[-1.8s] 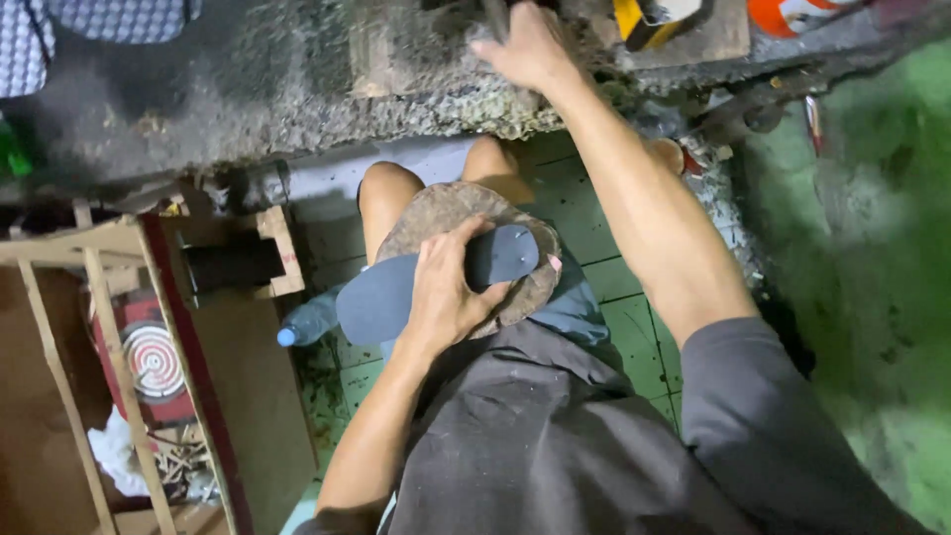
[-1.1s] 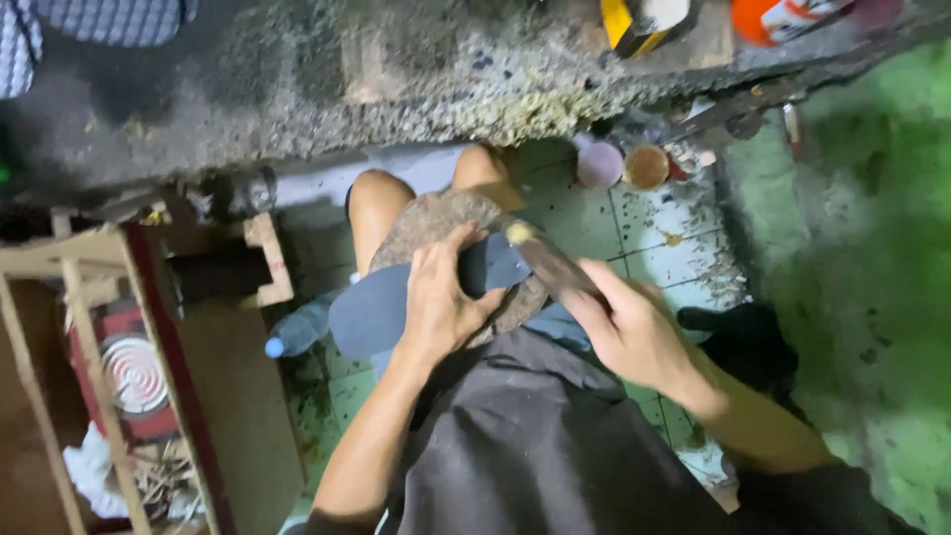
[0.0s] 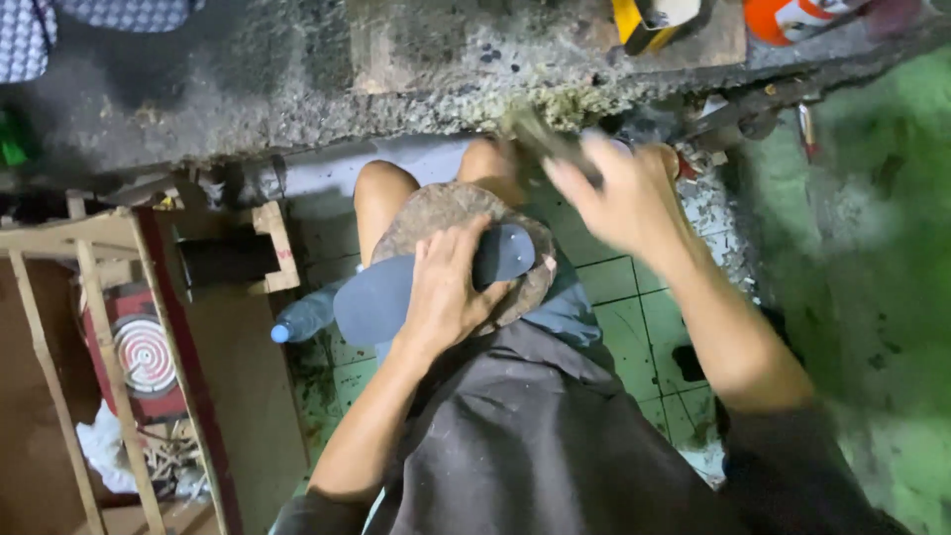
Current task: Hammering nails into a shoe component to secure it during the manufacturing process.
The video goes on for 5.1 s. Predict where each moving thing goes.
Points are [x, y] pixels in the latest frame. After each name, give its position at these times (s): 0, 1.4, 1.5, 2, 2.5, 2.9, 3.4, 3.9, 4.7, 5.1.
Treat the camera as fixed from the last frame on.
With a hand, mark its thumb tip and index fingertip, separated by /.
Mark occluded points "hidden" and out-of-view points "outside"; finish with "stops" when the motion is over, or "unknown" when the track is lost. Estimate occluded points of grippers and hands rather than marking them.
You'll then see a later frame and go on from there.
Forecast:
wooden-handled hammer: [550, 146] [514, 45] [514, 45] [514, 45] [514, 45] [514, 45] [541, 187] [650, 294] [525, 89] [492, 45]
blue-gray heeled shoe sole: [428, 281] [441, 270] [439, 270] [443, 267] [444, 268] stops
small metal nail: hidden hidden hidden [523, 240] [517, 249] [511, 258] stops
left hand: [513, 284]/[486, 216] [504, 271]/[488, 200] [499, 270]/[483, 199] [500, 269]/[481, 191] [508, 266]/[485, 191] [504, 267]/[476, 193] [501, 266]/[459, 193] [504, 265]/[459, 190] [510, 269]/[474, 194] [509, 265]/[470, 197]
right hand: [550, 180]/[562, 175] outside [657, 2]/outside [529, 235]/[518, 231] [525, 248]/[510, 246] [509, 180]/[503, 165] [552, 214]/[555, 194] [596, 295]/[600, 301] [518, 119]/[555, 118] outside

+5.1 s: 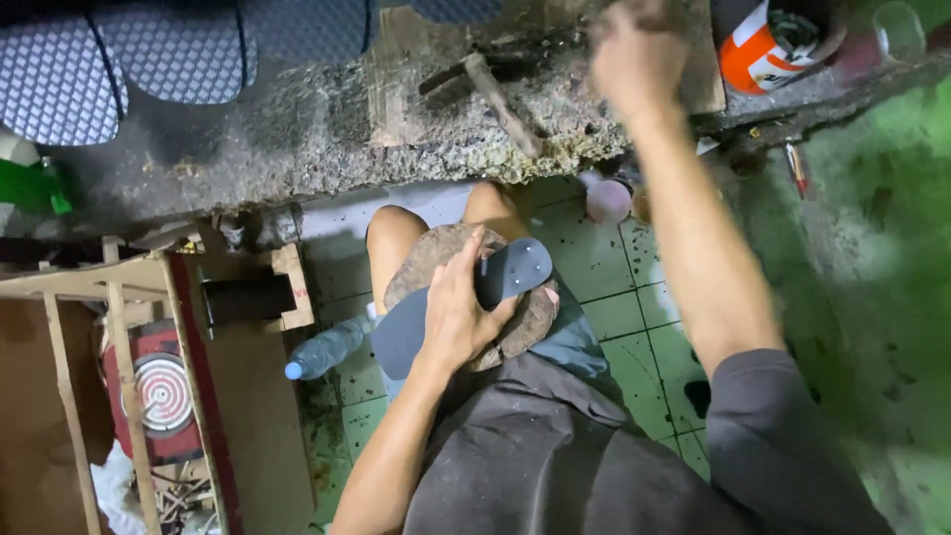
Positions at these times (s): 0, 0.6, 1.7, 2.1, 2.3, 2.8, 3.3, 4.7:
wooden-handled hammer: [498, 101] [498, 101] [498, 101] [498, 101] [486, 87] [604, 290] [555, 303] [580, 326]
blue-gray heeled shoe sole: [458, 303] [459, 304] [450, 310] [456, 303] [457, 303] [454, 306] [458, 307] [509, 339]
left hand: [515, 295]/[478, 233] [515, 309]/[487, 233] [511, 312]/[479, 229] [509, 310]/[481, 232] [512, 308]/[483, 232] [507, 307]/[465, 222] [512, 307]/[471, 219] [569, 368]/[602, 339]
right hand: [617, 45]/[600, 20] [631, 41]/[647, 58] [512, 275]/[510, 272] [507, 220]/[506, 213] [473, 117]/[507, 100] [571, 302]/[571, 289] [572, 321]/[584, 312] [548, 361]/[555, 315]

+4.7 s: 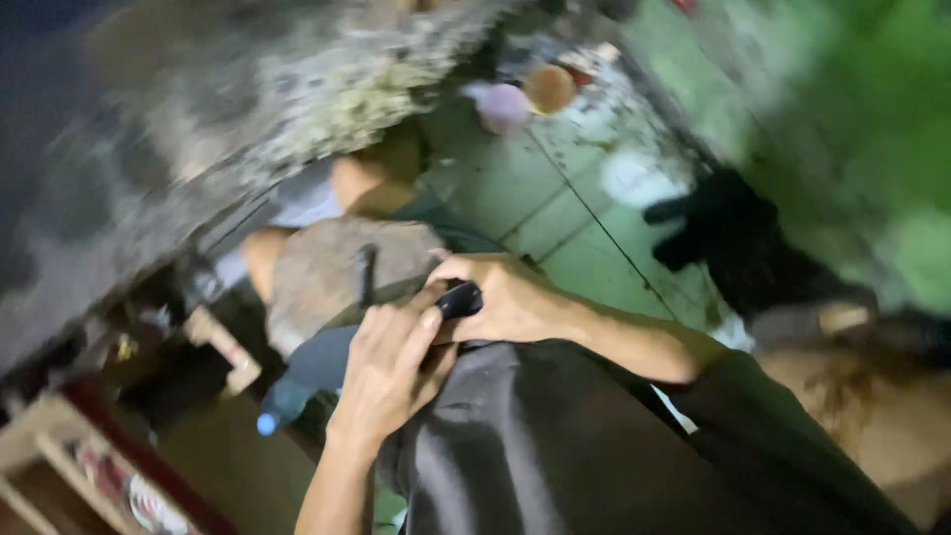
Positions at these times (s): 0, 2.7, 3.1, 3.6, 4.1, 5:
wooden-handled hammer: [389, 288] [389, 288] [362, 319] [418, 265] [305, 50] [305, 50]
blue-gray heeled shoe sole: hidden [518, 197] [262, 296] [284, 314] [315, 320] [307, 320]
left hand: [455, 337]/[447, 308] [258, 286]/[312, 185] [245, 284]/[223, 259] [345, 296]/[275, 232] [380, 297]/[334, 245] [376, 301]/[334, 242]
right hand: [436, 338]/[426, 287] [575, 302]/[584, 296] [390, 359]/[369, 310] [425, 264]/[412, 244] outside outside

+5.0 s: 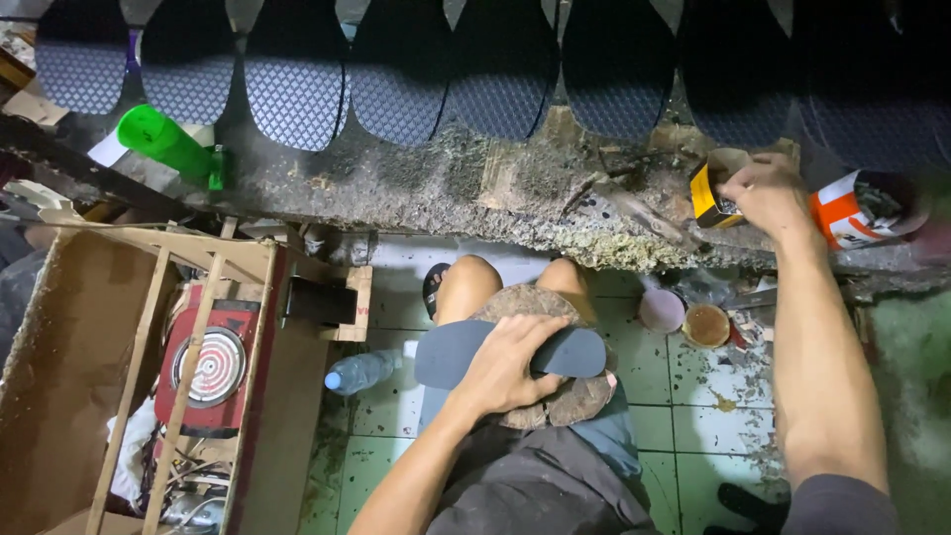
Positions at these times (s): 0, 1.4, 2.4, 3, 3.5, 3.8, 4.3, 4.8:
small metal nail: hidden [570, 404] [608, 354] hidden hidden hidden [604, 367] [597, 354]
left hand: [559, 380]/[566, 320] [571, 391]/[576, 408] [557, 375]/[567, 314] [561, 370]/[563, 310] [565, 369]/[570, 310] [546, 361]/[548, 298] [552, 374]/[560, 311] [554, 382]/[563, 315]
right hand: [722, 183]/[725, 189] [580, 407]/[584, 397] [608, 352]/[601, 350] [597, 359]/[590, 355] [626, 209]/[651, 186] [607, 322]/[607, 320] [594, 372]/[593, 365] [596, 361]/[592, 359]

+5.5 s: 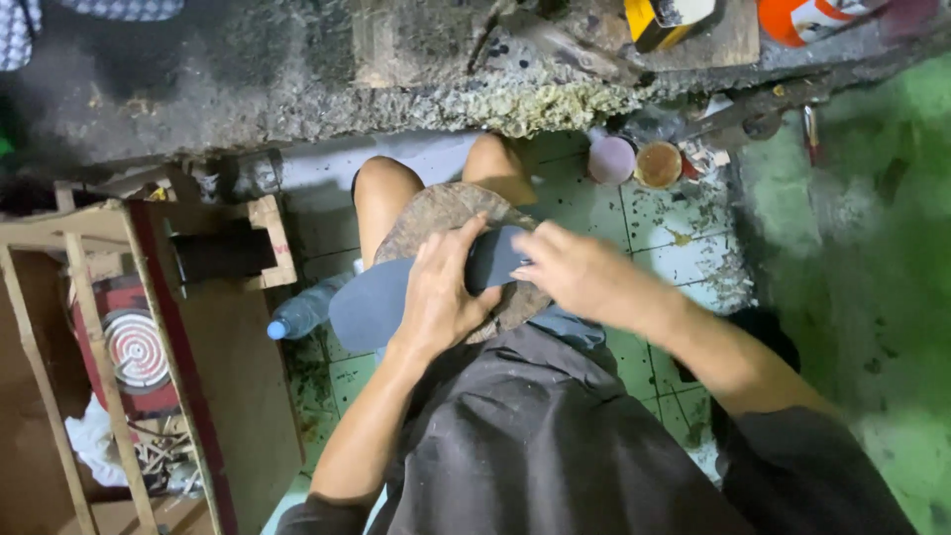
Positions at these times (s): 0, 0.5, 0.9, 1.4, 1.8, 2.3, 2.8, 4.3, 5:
wooden-handled hammer: [565, 45] [572, 103] [571, 299] [630, 324] [546, 125] [516, 39] [516, 39] [503, 30] [569, 256]
left hand: [495, 286]/[484, 215] [496, 285]/[485, 226] [493, 281]/[494, 236] [491, 280]/[492, 235] [494, 279]/[490, 227] [513, 244]/[484, 230] [522, 301]/[493, 226] [501, 289]/[487, 233] [498, 288]/[487, 230]
right hand: [526, 240]/[528, 238] [575, 126]/[577, 122] [594, 363]/[606, 361] [630, 368]/[610, 363] [539, 153]/[561, 166] [660, 5]/outside outside [501, 59]/[529, 48] [581, 298]/[589, 320]

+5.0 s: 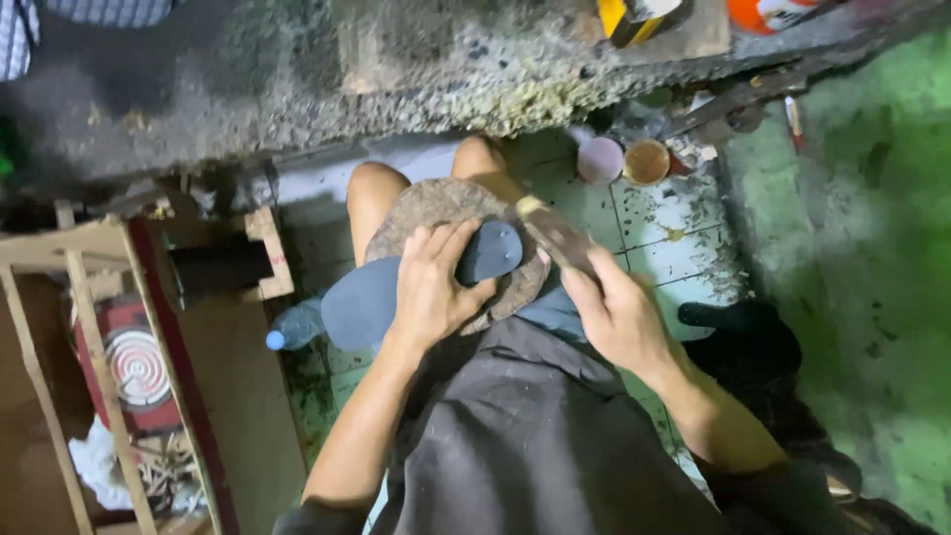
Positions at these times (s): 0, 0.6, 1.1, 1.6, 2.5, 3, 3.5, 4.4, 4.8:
wooden-handled hammer: [556, 238] [535, 268] [503, 9] [513, 42] [513, 42] [513, 42] [513, 42] [482, 21] [561, 252]
blue-gray heeled shoe sole: [419, 282] [416, 284] [424, 278] [428, 276] [446, 258] [435, 270] stops
small metal nail: hidden hidden hidden hidden [519, 291] [505, 240] stops
left hand: [492, 277]/[478, 220] [490, 275]/[477, 221] [507, 230]/[477, 232] [500, 281]/[482, 216] [516, 292]/[515, 277] [490, 270]/[473, 214] [495, 271]/[473, 212] [503, 258]/[472, 202] [497, 263]/[456, 193]
right hand: [572, 281]/[581, 303] [552, 287]/[567, 296] [530, 0]/[537, 24] outside [527, 282]/[523, 280] [513, 240]/[504, 237] [511, 249]/[504, 252] [476, 43]/[497, 7] [572, 267]/[578, 273]

